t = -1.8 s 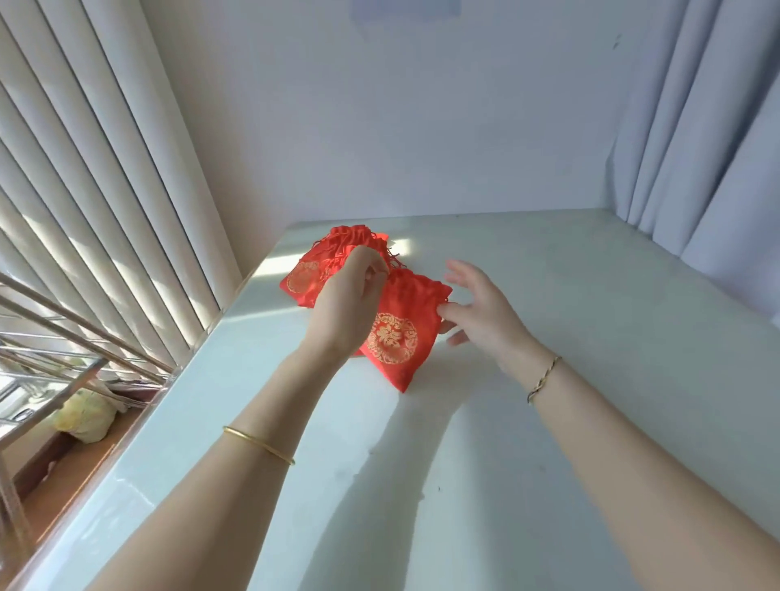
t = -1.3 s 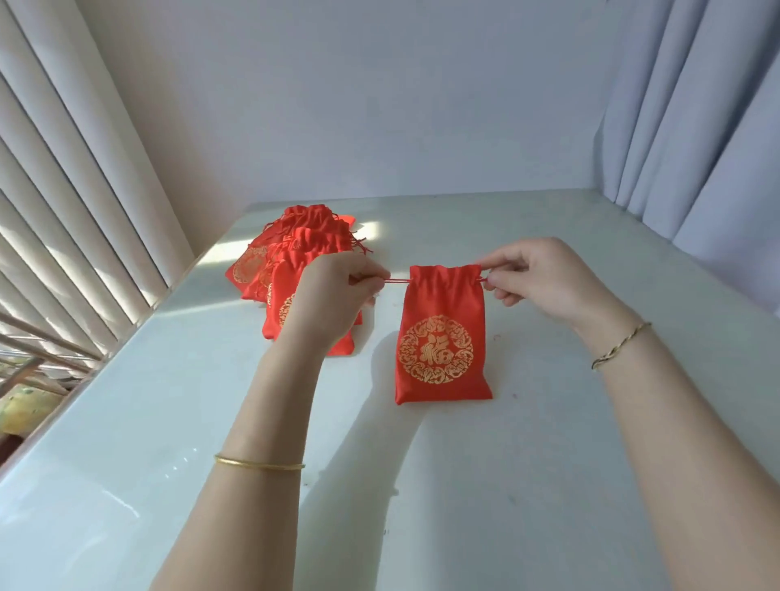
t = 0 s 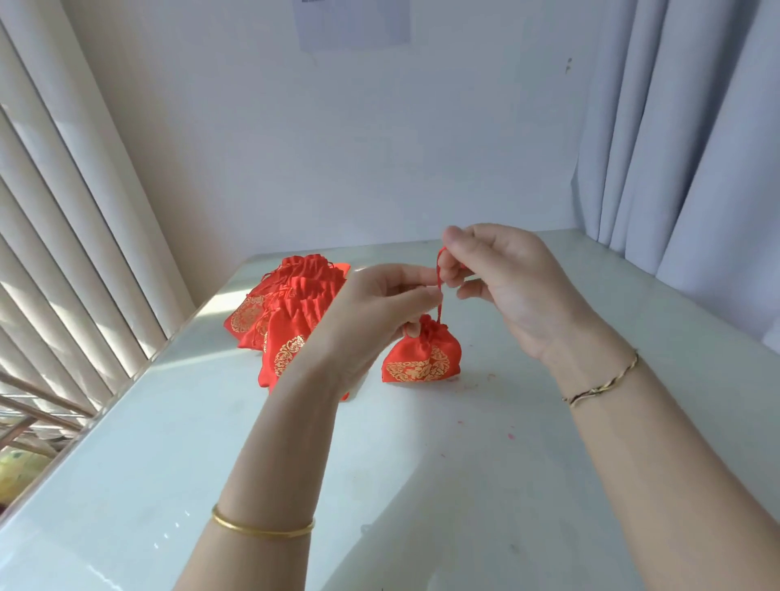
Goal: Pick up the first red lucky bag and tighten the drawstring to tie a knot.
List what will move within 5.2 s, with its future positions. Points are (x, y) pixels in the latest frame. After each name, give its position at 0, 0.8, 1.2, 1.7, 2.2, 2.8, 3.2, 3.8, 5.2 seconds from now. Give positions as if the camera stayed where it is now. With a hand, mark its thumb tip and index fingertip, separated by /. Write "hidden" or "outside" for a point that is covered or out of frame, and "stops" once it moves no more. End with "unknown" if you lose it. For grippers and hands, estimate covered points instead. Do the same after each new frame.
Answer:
red drawstring lucky bag with gold emblem: (422, 356) (411, 367) (412, 365) (416, 392) (406, 377) (407, 367) (404, 342) (412, 373) (405, 362)
left hand: (434, 292)/(446, 285) (408, 274)/(424, 276) (412, 295)/(418, 278) (410, 292)/(435, 262) (412, 285)/(430, 274) (379, 279)/(394, 287) (359, 262)/(359, 289) (419, 295)/(428, 305) (398, 297)/(389, 251)
right hand: (444, 228)/(444, 265) (426, 282)/(421, 284) (426, 317)/(432, 328) (417, 282)/(402, 294) (429, 280)/(432, 298) (462, 253)/(468, 276) (466, 288)/(476, 302) (445, 229)/(413, 260) (408, 296)/(405, 303)

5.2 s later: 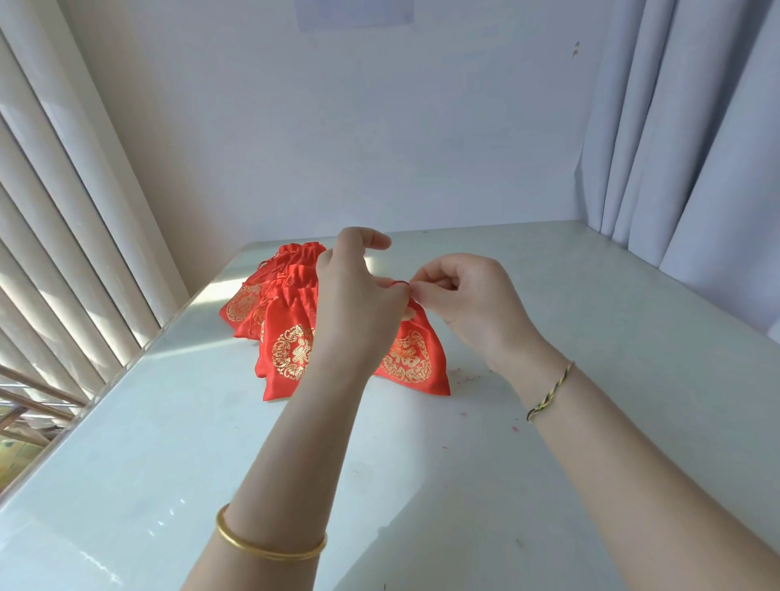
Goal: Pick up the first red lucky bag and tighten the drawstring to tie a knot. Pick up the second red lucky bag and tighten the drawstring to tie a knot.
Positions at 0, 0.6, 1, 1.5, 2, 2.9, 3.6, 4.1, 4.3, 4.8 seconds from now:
red drawstring lucky bag with gold emblem: (412, 353) (420, 364) (421, 360) (416, 356) (431, 355) (558, 259) (548, 285) stops
red drawstring lucky bag with gold emblem: (292, 346) (292, 346) (292, 346) (292, 346) (292, 346) (292, 346) (318, 347) (255, 356) (362, 377) (434, 360)
left hand: (402, 286)/(393, 237) (408, 277)/(426, 269) (421, 279)/(424, 269) (386, 278)/(391, 283) (397, 288)/(401, 295) (524, 298)/(530, 284) (281, 303)/(258, 285) (298, 304)/(299, 314) (373, 302)/(380, 310) (365, 279)/(381, 292)
right hand: (411, 285)/(408, 292) (421, 284)/(438, 291) (422, 285)/(439, 292) (455, 284)/(452, 265) (464, 272)/(469, 264) (568, 256)/(566, 255) (389, 314)/(387, 318) (338, 310)/(341, 317) (411, 303)/(402, 304) (470, 272)/(446, 283)

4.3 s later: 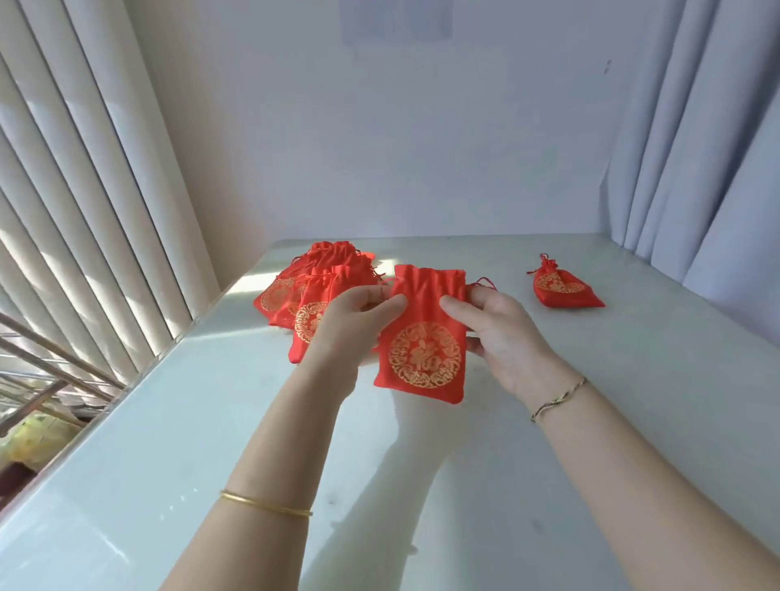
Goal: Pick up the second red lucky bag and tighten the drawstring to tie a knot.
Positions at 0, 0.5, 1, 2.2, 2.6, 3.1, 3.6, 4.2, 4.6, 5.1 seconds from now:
red drawstring lucky bag with gold emblem: (424, 335) (441, 338) (440, 340) (448, 359) (448, 350) (459, 373) (452, 362) (440, 365) (440, 376) (436, 368)
left hand: (404, 295)/(410, 303) (397, 274)/(411, 287) (351, 275)/(384, 295) (450, 266)/(455, 286) (441, 283)/(445, 275) (432, 275)/(456, 253) (417, 281)/(418, 283) (445, 259)/(457, 275) (458, 291)/(458, 305) (430, 275)/(435, 291)
right hand: (438, 299)/(431, 299) (495, 273)/(472, 282) (517, 273)/(522, 275) (455, 281)/(433, 268) (455, 296)/(462, 314) (442, 279)/(427, 289) (499, 249)/(492, 275) (513, 260)/(507, 282) (484, 228)/(458, 263) (432, 292)/(439, 284)

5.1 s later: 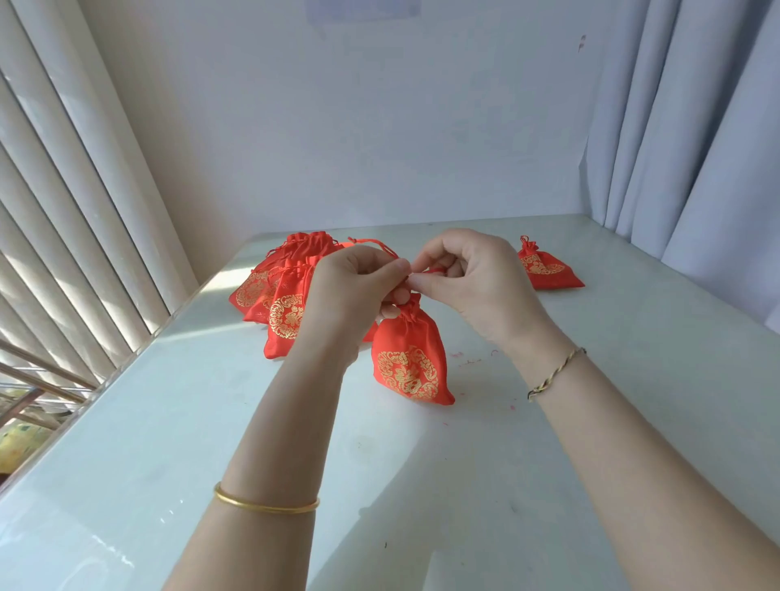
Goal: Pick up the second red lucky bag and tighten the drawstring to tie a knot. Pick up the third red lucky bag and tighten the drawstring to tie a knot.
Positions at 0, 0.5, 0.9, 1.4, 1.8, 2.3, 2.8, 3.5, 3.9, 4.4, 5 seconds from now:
red drawstring lucky bag with gold emblem: (411, 357) (410, 345) (431, 337) (423, 348) (422, 349) (424, 353) (531, 300) (557, 261) (551, 266) stops
red drawstring lucky bag with gold heart emblem: (363, 316) (363, 316) (363, 316) (363, 316) (363, 316) (363, 316) (363, 316) (363, 316) (340, 302) (371, 290) (435, 319)
left hand: (403, 261)/(408, 278) (400, 271)/(386, 239) (370, 262)/(381, 230) (428, 269)/(437, 260) (425, 274)/(423, 263) (392, 275)/(390, 288) (498, 244)/(500, 257) (466, 281)/(465, 269) (294, 296)/(266, 281) (363, 284)/(369, 277) (383, 267)/(411, 279)
right hand: (405, 279)/(411, 270) (412, 270)/(403, 272) (427, 272)/(445, 276) (428, 272)/(441, 277) (425, 276)/(429, 283) (461, 281)/(451, 253) (503, 326)/(509, 335) (565, 255)/(584, 250) (355, 299)/(368, 293) (396, 271)/(403, 284) (483, 247)/(476, 273)

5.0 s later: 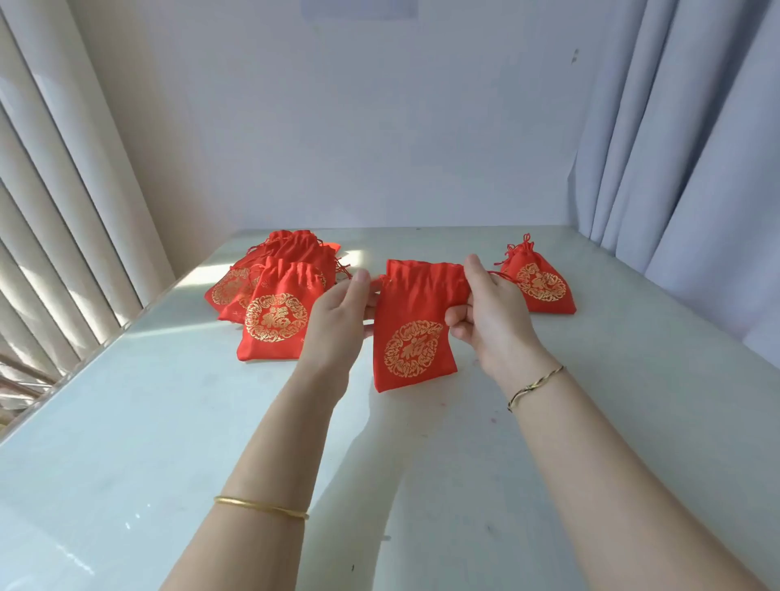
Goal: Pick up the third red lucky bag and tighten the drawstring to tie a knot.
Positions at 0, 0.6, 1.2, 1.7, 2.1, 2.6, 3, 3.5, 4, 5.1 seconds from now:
red drawstring lucky bag with gold heart emblem: (414, 327) (412, 337) (397, 362) (420, 368) (424, 357) (422, 368) (404, 368) (407, 350) (414, 347) (419, 364)
left hand: (365, 269)/(393, 284) (307, 269)/(319, 305) (412, 286)/(421, 261) (403, 244)/(428, 262) (394, 264)/(407, 250) (399, 262)/(428, 217) (395, 259)/(418, 227) (368, 252)/(379, 258) (355, 235)/(367, 262) (380, 267)/(392, 277)
right hand: (469, 254)/(461, 280) (530, 264)/(499, 285) (435, 198)/(411, 237) (407, 259)/(398, 273) (414, 292)/(432, 317) (410, 270)/(402, 276) (398, 276)/(394, 277) (461, 238)/(461, 273) (466, 275)/(465, 300) (387, 287)/(397, 278)

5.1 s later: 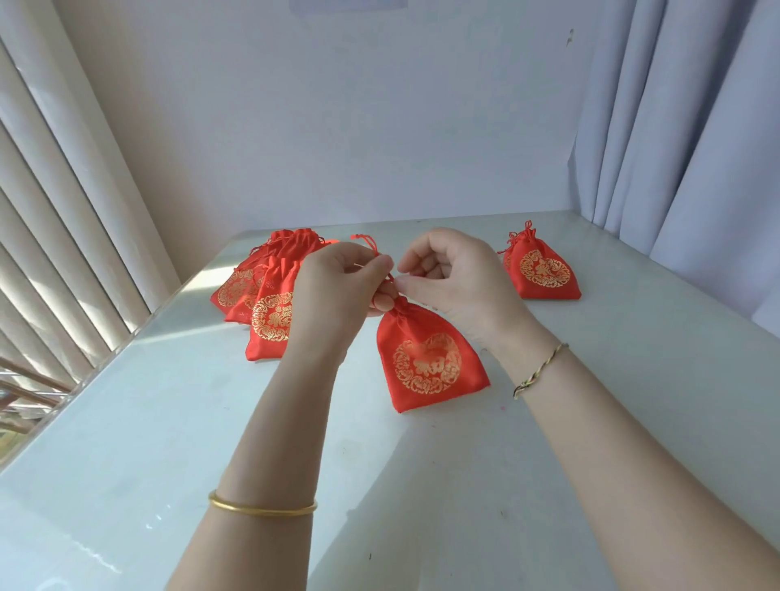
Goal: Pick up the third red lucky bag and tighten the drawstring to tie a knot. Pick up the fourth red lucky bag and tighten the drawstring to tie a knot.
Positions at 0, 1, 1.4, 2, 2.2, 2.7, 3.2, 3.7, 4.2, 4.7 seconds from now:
red drawstring lucky bag with gold heart emblem: (427, 356) (399, 356) (394, 352) (446, 350) (459, 347) (553, 270) (554, 279) stops
red drawstring lucky bag with gold emblem: (272, 313) (272, 313) (272, 313) (272, 313) (272, 313) (272, 313) (292, 306) (347, 312) (424, 309) (406, 313)
left hand: (384, 261)/(395, 271) (411, 261)/(427, 254) (407, 272)/(408, 265) (405, 269)/(408, 286) (435, 277)/(451, 292) (412, 275)/(418, 265) (289, 310)/(242, 309) (360, 312)/(353, 306) (403, 306)/(407, 289) (355, 254)/(372, 256)
right hand: (391, 282)/(401, 272) (416, 273)/(423, 281) (406, 273)/(412, 280) (455, 255)/(455, 257) (460, 328)/(476, 314) (578, 256)/(571, 271) (499, 268)/(495, 240) (400, 256)/(390, 268) (444, 274)/(431, 271) (448, 279)/(441, 280)

